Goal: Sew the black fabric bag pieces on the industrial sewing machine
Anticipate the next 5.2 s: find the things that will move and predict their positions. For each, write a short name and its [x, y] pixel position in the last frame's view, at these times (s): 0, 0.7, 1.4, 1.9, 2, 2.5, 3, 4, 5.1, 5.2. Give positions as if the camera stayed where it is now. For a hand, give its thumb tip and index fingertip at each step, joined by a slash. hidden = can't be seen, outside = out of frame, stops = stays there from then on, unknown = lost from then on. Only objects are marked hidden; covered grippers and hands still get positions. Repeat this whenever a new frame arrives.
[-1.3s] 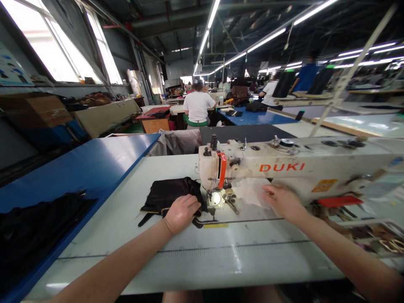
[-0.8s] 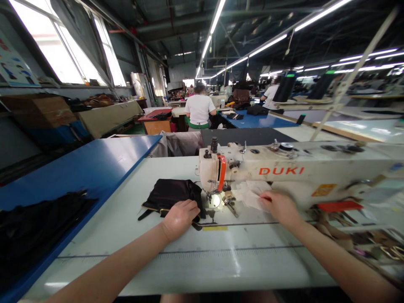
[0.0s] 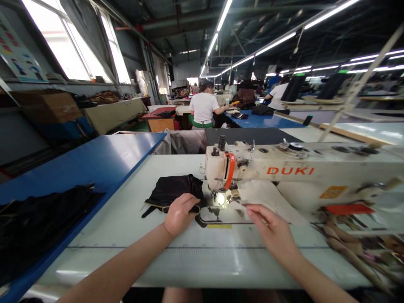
black fabric bag piece: [176, 194] [174, 193] [183, 191] [183, 190] [183, 190] [183, 191] [183, 189] [184, 191] stops
small white paper scrap: [239, 207] [214, 210] [217, 210] stops
left hand: [189, 207]/[200, 202] [189, 207]/[200, 201] [204, 211]/[209, 208] [207, 212]/[209, 208] [207, 212]/[209, 209] [206, 212]/[210, 208] [201, 205]/[209, 202] [207, 212]/[212, 208] [204, 215]/[209, 214] [206, 214]/[208, 214]
right hand: [250, 211]/[246, 209] [224, 215]/[214, 210] [221, 220]/[212, 219] stops

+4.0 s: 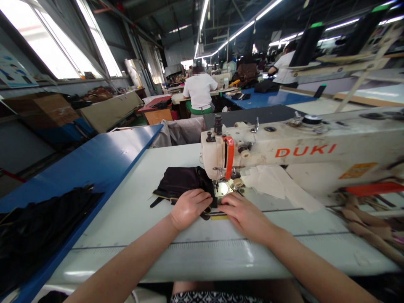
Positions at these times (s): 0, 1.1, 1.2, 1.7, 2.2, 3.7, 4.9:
small white paper scrap: [220, 200] [220, 199] [220, 199] [220, 195] [220, 194] [222, 188] [223, 186]
left hand: [209, 204]/[214, 199] [206, 207]/[211, 205] [208, 206]/[210, 205] [213, 207]/[211, 209] [214, 207]/[218, 201] [213, 197]/[216, 193] [211, 200]/[217, 194]
right hand: [227, 212]/[217, 214] [224, 211]/[216, 210] [224, 211]/[216, 210] [226, 208]/[221, 211] [226, 207]/[223, 208] [227, 198]/[223, 199] [227, 197]/[224, 198]

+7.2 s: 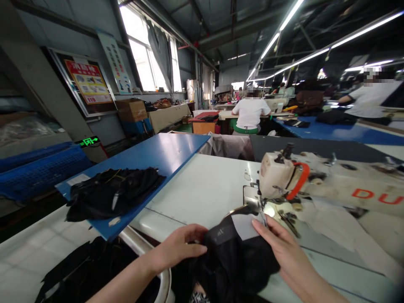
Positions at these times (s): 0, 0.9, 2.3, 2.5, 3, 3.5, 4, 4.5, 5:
black fabric bag piece: [235, 257] [208, 235] [226, 237] [226, 238] [229, 237] [241, 247] [247, 252] [245, 250] [239, 239]
left hand: [206, 250]/[210, 233] [227, 211]/[231, 209] [251, 218]/[248, 221] [250, 216]/[248, 221] [254, 215]/[250, 220] [266, 225]/[264, 232] [275, 231]/[274, 238] [270, 231]/[263, 227] [267, 228]/[261, 225]

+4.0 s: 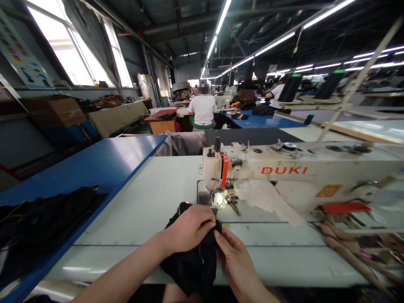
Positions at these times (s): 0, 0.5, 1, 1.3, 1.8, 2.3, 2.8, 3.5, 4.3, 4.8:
black fabric bag piece: [191, 254] [192, 252] [186, 242] [184, 241] [185, 233] [186, 234] [181, 233] [183, 231] [188, 238] [186, 237]
small white paper scrap: hidden hidden hidden hidden [260, 199] [258, 200] [222, 215] [216, 213] stops
left hand: [214, 222]/[214, 229] [213, 223]/[209, 220] [212, 220]/[209, 218] [210, 219]/[208, 218] [209, 211]/[206, 211] [210, 211]/[206, 211] [205, 207]/[204, 209] [206, 205]/[203, 209] [209, 210]/[206, 213] [209, 210]/[205, 211]
right hand: [214, 231]/[210, 228] [212, 223]/[211, 222] [214, 215]/[215, 220] [233, 211]/[232, 216] [266, 203]/[262, 204] [268, 197]/[264, 199] [234, 215]/[226, 213] [221, 223]/[214, 220] [218, 231]/[214, 228] [217, 233]/[214, 229]

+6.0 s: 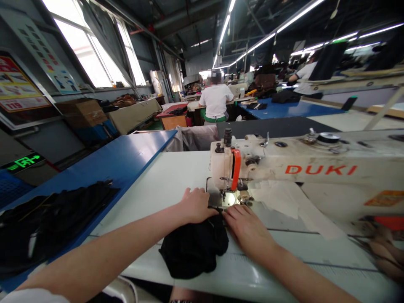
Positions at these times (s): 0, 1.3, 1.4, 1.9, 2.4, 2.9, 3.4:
black fabric bag piece: [194, 242] [199, 214] [199, 214] [199, 215] [199, 213] [199, 207] [196, 208]
small white paper scrap: [225, 208] [230, 196] stops
right hand: [230, 221]/[224, 218] [231, 206]/[229, 208] stops

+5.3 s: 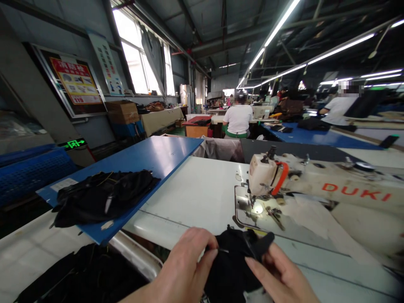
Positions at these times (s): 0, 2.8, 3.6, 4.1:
black fabric bag piece: [235, 265] [219, 261] [217, 215] [218, 213]
left hand: [215, 253]/[219, 257] [213, 231]/[215, 233] [251, 213]/[251, 212] [250, 211]/[250, 210]
right hand: [251, 256]/[245, 247] [232, 248]/[234, 267] [251, 231]/[256, 237] [261, 232]/[253, 233]

